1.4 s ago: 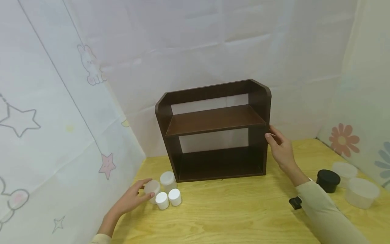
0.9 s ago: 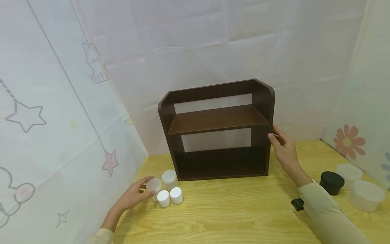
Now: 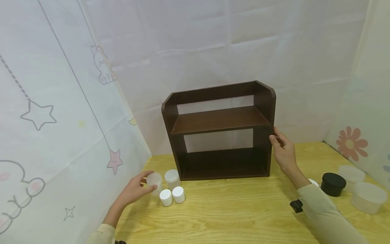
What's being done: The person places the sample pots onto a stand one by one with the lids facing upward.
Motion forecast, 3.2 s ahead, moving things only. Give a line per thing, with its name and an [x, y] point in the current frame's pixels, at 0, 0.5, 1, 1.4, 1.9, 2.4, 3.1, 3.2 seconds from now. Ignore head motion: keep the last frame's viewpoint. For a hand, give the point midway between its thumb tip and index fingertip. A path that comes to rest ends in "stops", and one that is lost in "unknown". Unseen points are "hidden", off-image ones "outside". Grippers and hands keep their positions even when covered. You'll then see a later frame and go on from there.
translucent plastic jar: [155, 183] [159, 175] [166, 159] [185, 151] [206, 133] [207, 120] [195, 114] [193, 114]
left hand: [159, 179] [163, 170] [169, 156] [188, 146] [209, 128] [209, 114] [195, 107] [194, 107]

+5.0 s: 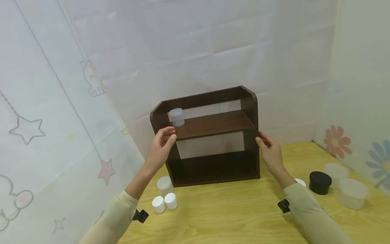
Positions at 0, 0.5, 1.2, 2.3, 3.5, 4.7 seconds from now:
translucent plastic jar: [165, 185] [165, 185] [165, 185] [164, 184] [167, 170] [180, 130]

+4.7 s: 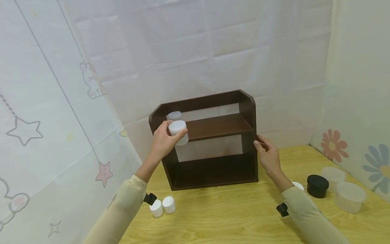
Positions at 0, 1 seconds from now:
left hand: [184, 128] [181, 120]

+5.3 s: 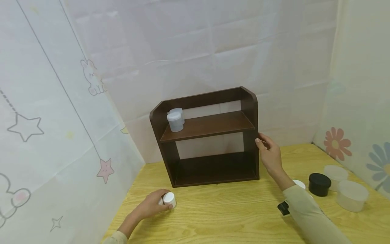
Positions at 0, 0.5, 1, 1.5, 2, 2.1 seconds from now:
small white pot: [169, 200] [171, 196] [173, 184] [184, 164] [200, 129] [202, 124]
left hand: [175, 201] [176, 196] [180, 184] [191, 163] [206, 129] [208, 126]

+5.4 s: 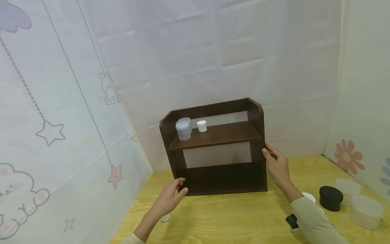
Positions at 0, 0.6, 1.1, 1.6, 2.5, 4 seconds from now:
small white pot: [165, 217] [165, 217] [164, 212] [168, 203] [197, 140] [205, 127]

